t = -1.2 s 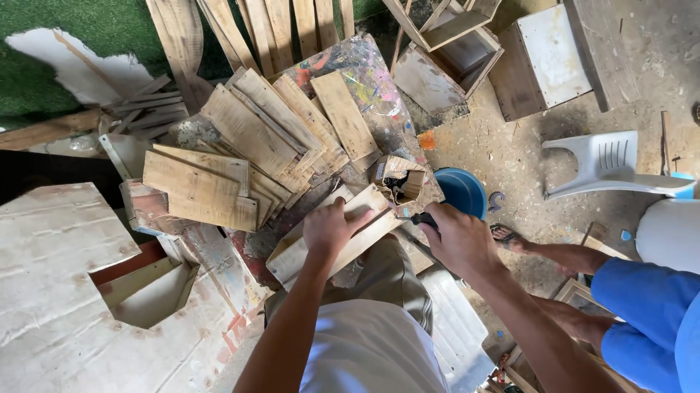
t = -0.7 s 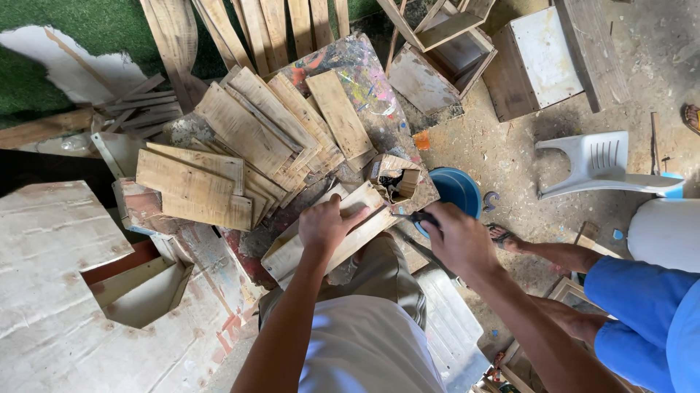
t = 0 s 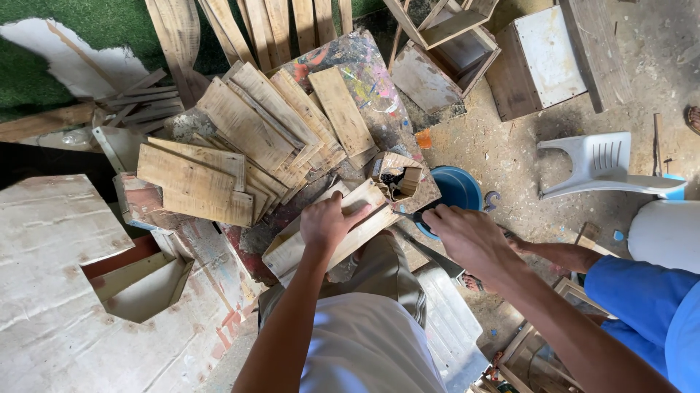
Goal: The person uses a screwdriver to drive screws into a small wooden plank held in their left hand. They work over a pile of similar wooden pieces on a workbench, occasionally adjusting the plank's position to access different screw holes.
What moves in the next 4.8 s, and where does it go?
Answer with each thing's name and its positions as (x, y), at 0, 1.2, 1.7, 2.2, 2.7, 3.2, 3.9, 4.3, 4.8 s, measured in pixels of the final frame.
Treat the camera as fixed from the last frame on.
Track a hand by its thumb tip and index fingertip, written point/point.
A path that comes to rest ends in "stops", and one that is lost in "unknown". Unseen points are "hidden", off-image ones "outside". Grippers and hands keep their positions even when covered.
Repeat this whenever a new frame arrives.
black-handled screwdriver: (417, 217) (419, 213) (407, 201) (396, 198) (377, 181) (384, 177) (388, 184) (428, 173) (426, 221)
left hand: (370, 211)/(338, 209) (383, 222)/(350, 223) (379, 218)/(347, 220) (378, 217)/(346, 219) (374, 213)/(342, 214) (371, 208)/(339, 210) (370, 206)/(339, 210) (315, 198)/(314, 214) (300, 268)/(321, 261)
right hand: (444, 229)/(428, 217) (422, 222)/(440, 232) (414, 212)/(416, 195) (412, 211)/(410, 200) (405, 194)/(402, 191) (394, 180)/(400, 184) (397, 180)/(409, 199) (438, 172)/(428, 190) (432, 232)/(424, 239)

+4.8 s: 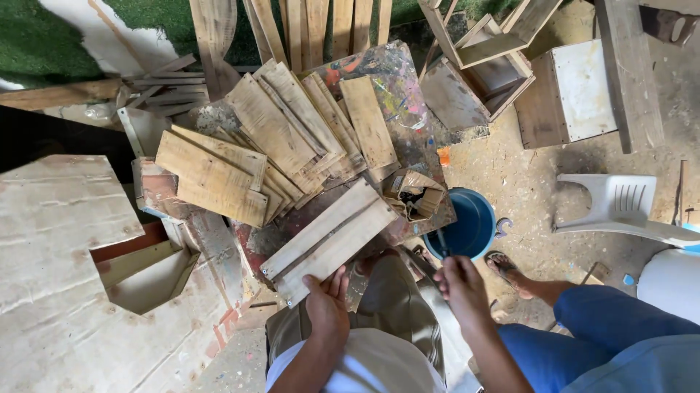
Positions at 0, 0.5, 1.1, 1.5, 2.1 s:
small wooden plank box: (329, 242) (349, 257) stops
black-handled screwdriver: (443, 247) (411, 227) (445, 248) (442, 261) (427, 243)
left hand: (306, 277)/(328, 271) (344, 289)/(355, 311) (397, 256)/(362, 245) stops
right hand: (448, 259)/(439, 265) (414, 239)/(414, 231) (449, 257)/(451, 251) (445, 273)/(448, 260) (430, 253)/(433, 239)

